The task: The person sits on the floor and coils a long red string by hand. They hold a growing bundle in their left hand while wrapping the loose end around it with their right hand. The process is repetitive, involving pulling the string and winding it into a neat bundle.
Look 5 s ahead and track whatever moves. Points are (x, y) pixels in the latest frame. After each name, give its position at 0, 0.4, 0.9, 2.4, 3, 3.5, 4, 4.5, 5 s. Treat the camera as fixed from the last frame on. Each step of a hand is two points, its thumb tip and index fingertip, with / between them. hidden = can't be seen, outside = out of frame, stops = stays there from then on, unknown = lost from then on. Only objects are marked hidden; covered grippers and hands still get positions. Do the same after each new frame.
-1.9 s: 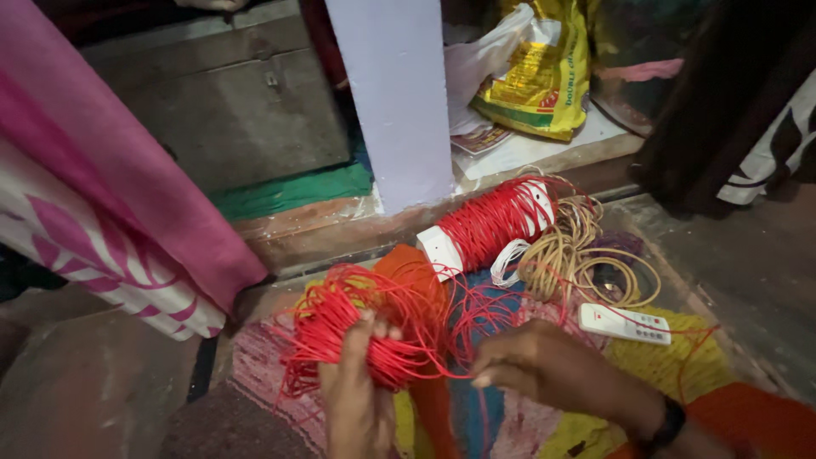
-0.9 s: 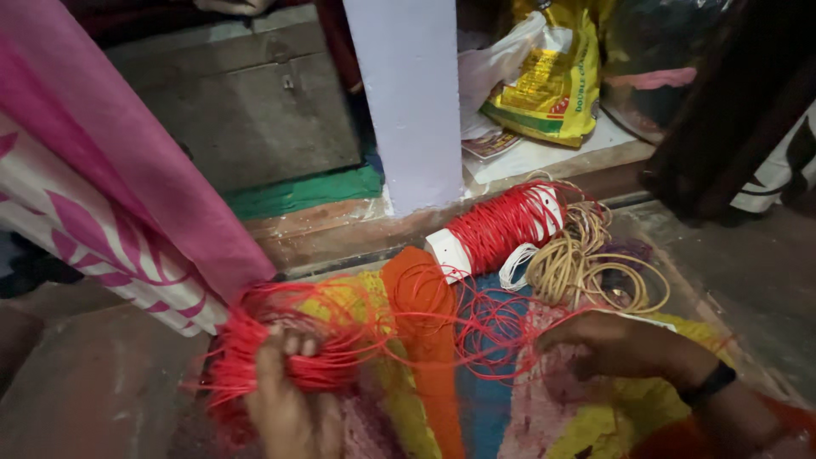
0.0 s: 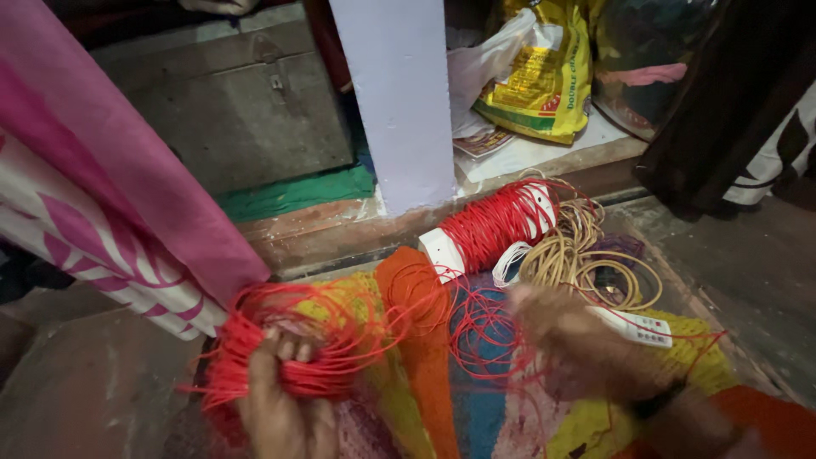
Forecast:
coiled bundle of red string: (283, 353) (258, 361) (275, 354) (266, 361) (325, 341) (324, 339) (302, 347) (299, 343) (312, 344)
left hand: (268, 338)/(270, 337) (243, 349)/(240, 343) (273, 345)/(268, 338) (298, 342)/(293, 333) (334, 331)/(324, 319) (350, 333)/(339, 320) (324, 340)/(313, 328) (314, 338)/(309, 328) (334, 334)/(326, 324)
right hand: (540, 320)/(544, 328) (714, 238)/(701, 238) (620, 247)/(617, 245) (594, 256)/(590, 245) (466, 376)/(452, 324) (537, 273)/(519, 281) (573, 269)/(566, 280) (518, 315)/(540, 310) (483, 365)/(473, 346)

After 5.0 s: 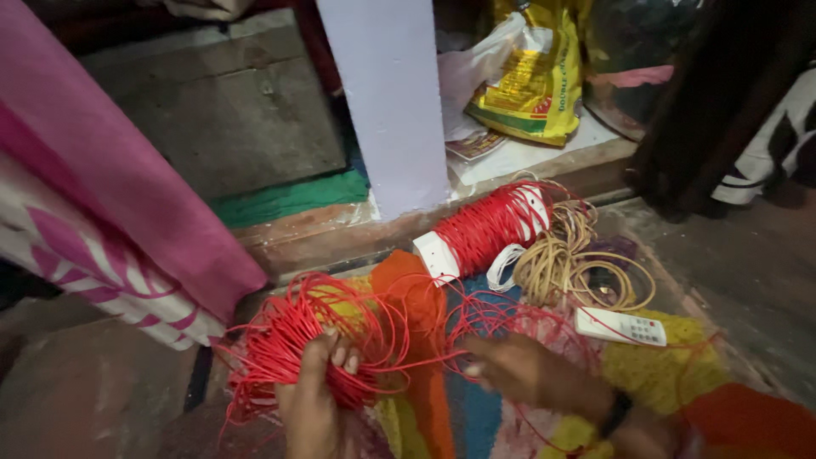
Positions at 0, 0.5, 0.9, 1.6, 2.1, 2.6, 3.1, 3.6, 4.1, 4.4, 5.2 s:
coiled bundle of red string: (306, 347) (265, 355) (340, 335) (302, 342) (341, 338) (368, 334) (408, 331) (427, 330) (386, 336) (356, 331) (239, 365)
left hand: (327, 336)/(319, 326) (294, 342)/(287, 332) (365, 330)/(365, 324) (290, 341)/(291, 360) (381, 340)/(377, 346) (420, 341)/(420, 345) (469, 358)/(473, 344) (488, 366)/(484, 342) (399, 327)/(400, 323) (338, 328)/(339, 332) (249, 348)/(236, 343)
right hand: (477, 366)/(468, 347) (541, 362)/(542, 380) (479, 357)/(471, 340) (497, 327)/(508, 346) (511, 299)/(512, 313) (510, 284)/(498, 293) (493, 292)/(459, 279) (486, 303)/(452, 290) (475, 391)/(478, 372) (489, 380)/(505, 384) (551, 319)/(559, 330)

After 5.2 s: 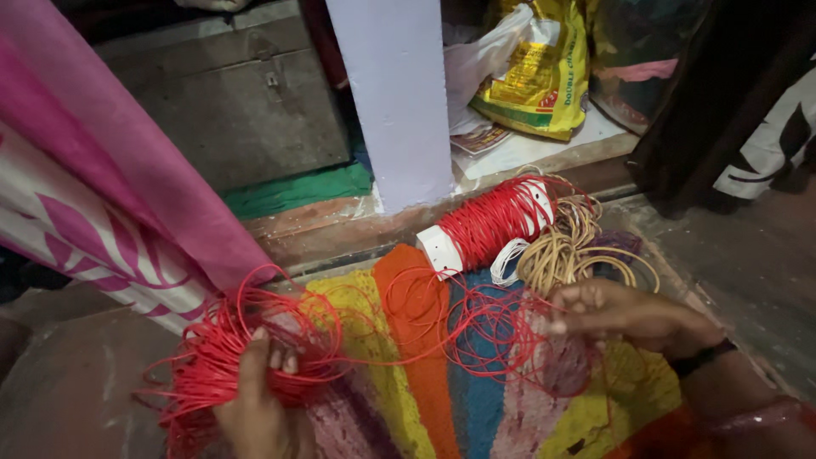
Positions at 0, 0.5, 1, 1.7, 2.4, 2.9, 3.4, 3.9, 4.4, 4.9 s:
coiled bundle of red string: (249, 357) (347, 328) (430, 334) (435, 341) (477, 365) (472, 353) (451, 343) (398, 283) (325, 314) (313, 334)
left hand: (259, 340)/(246, 335) (390, 324)/(385, 326) (478, 334)/(473, 314) (460, 327)/(456, 326) (488, 372)/(490, 365) (485, 367)/(476, 366) (462, 342)/(472, 334) (389, 268)/(397, 277) (299, 307)/(309, 306) (374, 330)/(371, 345)
right hand: (558, 315)/(566, 326) (519, 282)/(508, 289) (483, 308)/(454, 305) (482, 330)/(487, 300) (499, 346)/(473, 330) (487, 346)/(469, 334) (462, 324)/(451, 325) (479, 292)/(490, 271) (502, 337)/(509, 336) (527, 298)/(527, 310)

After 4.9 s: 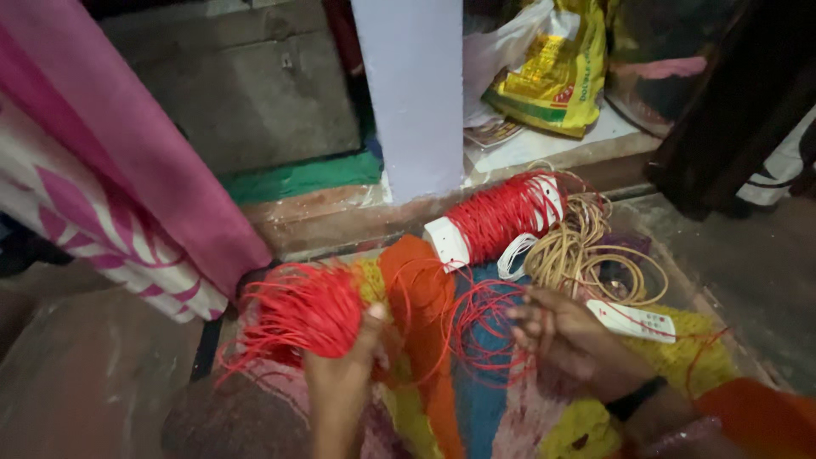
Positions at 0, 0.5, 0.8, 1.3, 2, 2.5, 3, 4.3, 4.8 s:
coiled bundle of red string: (312, 312) (420, 310) (437, 314) (404, 318) (266, 337) (313, 314) (442, 321) (357, 316) (272, 334)
left hand: (376, 311)/(371, 326) (494, 348)/(485, 351) (511, 374)/(503, 344) (408, 316)/(407, 306) (248, 324)/(254, 330) (375, 316)/(372, 325) (502, 349)/(501, 330) (317, 311)/(327, 316) (299, 316)/(289, 308)
right hand: (529, 287)/(529, 299) (526, 280)/(513, 287) (524, 276)/(503, 278) (498, 314)/(485, 313) (515, 342)/(531, 348) (535, 287)/(532, 299) (511, 298)/(491, 292) (473, 389)/(482, 397) (536, 301)/(546, 316)

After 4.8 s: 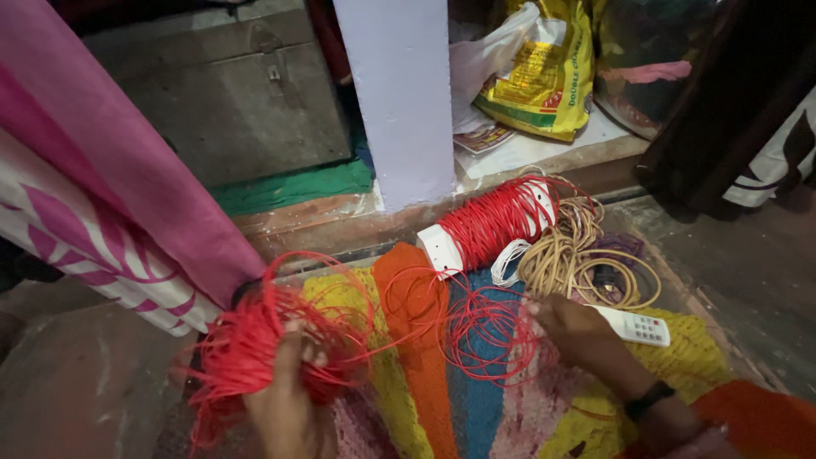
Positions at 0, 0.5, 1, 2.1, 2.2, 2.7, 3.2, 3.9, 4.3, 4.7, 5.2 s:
coiled bundle of red string: (268, 351) (402, 326) (430, 340) (291, 345) (285, 344) (336, 330) (343, 329) (357, 328) (345, 330) (345, 325) (390, 328)
left hand: (294, 333)/(285, 325) (456, 341)/(452, 343) (483, 359)/(477, 336) (278, 331)/(283, 336) (295, 326)/(297, 329) (378, 321)/(378, 329) (386, 320)/(385, 328) (407, 324)/(408, 335) (385, 319)/(380, 327) (394, 321)/(390, 329) (448, 330)/(442, 343)
right hand: (533, 309)/(543, 324) (512, 306)/(501, 305) (488, 323)/(470, 320) (522, 308)/(526, 323) (529, 303)/(528, 313) (544, 283)/(522, 286) (540, 287)/(521, 283) (535, 285)/(513, 295) (571, 277)/(562, 279) (550, 283)/(529, 288) (536, 283)/(505, 290)

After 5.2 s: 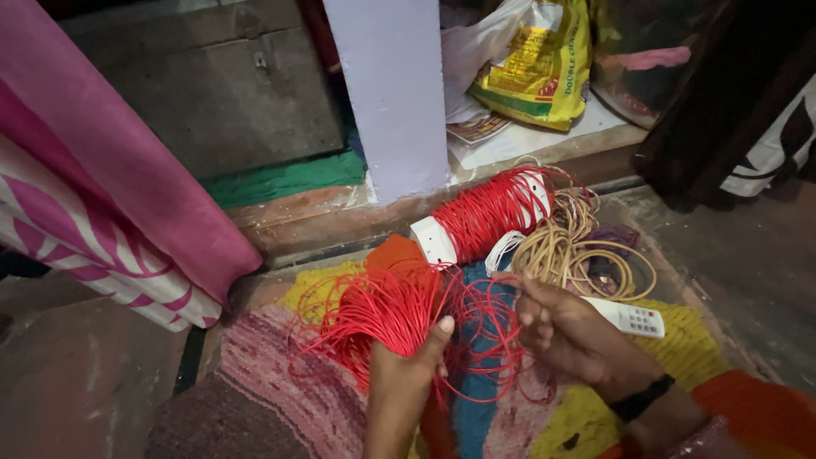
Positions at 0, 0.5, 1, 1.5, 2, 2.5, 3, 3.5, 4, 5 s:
coiled bundle of red string: (385, 319) (302, 331) (313, 331) (335, 319) (409, 318) (428, 322) (378, 324) (236, 361) (120, 406) (331, 321)
left hand: (444, 320)/(438, 333) (356, 314)/(354, 328) (352, 309)/(345, 319) (387, 311)/(382, 321) (464, 333)/(468, 329) (477, 350)/(473, 341) (367, 316)/(368, 318) (245, 335)/(234, 322) (179, 363)/(197, 361) (388, 314)/(379, 318)
right hand: (533, 272)/(502, 280) (528, 295)/(523, 274) (493, 333)/(496, 328) (527, 290)/(523, 303) (508, 288)/(476, 278) (519, 275)/(488, 280) (466, 377)/(455, 336) (519, 317)/(536, 337) (559, 281)/(568, 304) (480, 346)/(476, 329)

